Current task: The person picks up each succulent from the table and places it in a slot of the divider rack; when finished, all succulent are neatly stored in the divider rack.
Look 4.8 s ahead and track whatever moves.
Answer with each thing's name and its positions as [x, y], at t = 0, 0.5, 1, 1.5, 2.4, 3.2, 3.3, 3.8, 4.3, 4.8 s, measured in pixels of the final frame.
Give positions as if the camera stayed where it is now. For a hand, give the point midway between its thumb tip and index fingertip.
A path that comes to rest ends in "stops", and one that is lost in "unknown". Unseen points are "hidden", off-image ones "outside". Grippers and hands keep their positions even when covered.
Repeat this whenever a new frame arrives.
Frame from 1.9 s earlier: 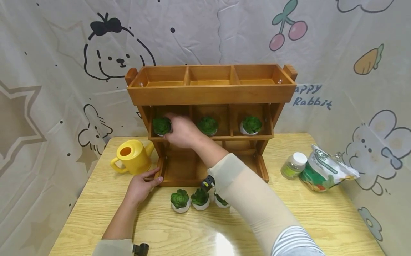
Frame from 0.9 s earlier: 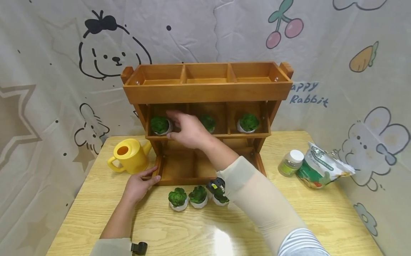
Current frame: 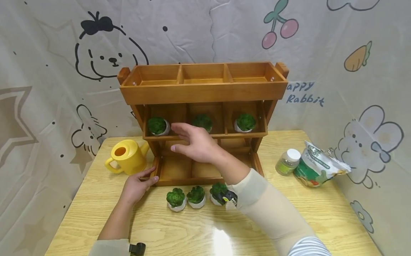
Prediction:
right hand: [172, 136] [177, 145] [186, 153] [195, 160] [207, 174] [214, 185] [215, 185] [216, 187] [215, 192] [217, 191]

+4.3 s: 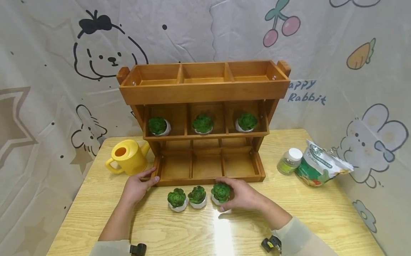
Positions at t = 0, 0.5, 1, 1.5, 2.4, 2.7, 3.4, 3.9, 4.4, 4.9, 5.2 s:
green succulent in white pot: [221, 193] [221, 194] [221, 194] [224, 188] [231, 175] [234, 171] [236, 164] stops
right hand: [216, 192] [218, 191] [219, 190] [222, 185] [229, 173] [231, 170] [233, 162] [234, 161] stops

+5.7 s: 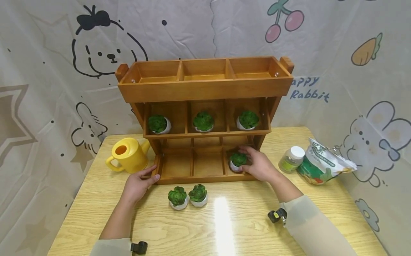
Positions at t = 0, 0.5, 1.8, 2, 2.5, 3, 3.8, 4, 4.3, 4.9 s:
right hand: [238, 156] [236, 155] [213, 170] [211, 173] [205, 179] [200, 184] [197, 190] stops

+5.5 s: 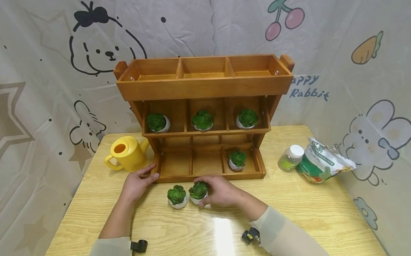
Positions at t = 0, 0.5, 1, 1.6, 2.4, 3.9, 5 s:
green succulent in white pot: [198, 193] [200, 188] [199, 182] [200, 175] [201, 166] [204, 162] [205, 161]
right hand: [196, 191] [198, 186] [197, 181] [198, 173] [200, 163] [201, 160] [206, 157]

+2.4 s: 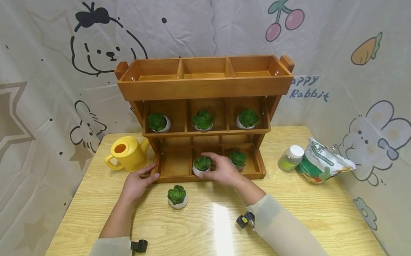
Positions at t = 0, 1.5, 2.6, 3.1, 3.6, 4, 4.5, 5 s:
right hand: [200, 163] [202, 161] [206, 157] [206, 157] [203, 160] [199, 164] [192, 172] [186, 179]

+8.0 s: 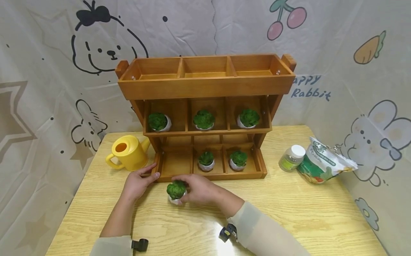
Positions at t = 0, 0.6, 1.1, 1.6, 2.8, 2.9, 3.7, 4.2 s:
green succulent in white pot: [177, 192] [175, 184] [174, 174] [173, 166] stops
right hand: [175, 188] [174, 180] [173, 171] [172, 163] [171, 161] [171, 161] [174, 160] [180, 161]

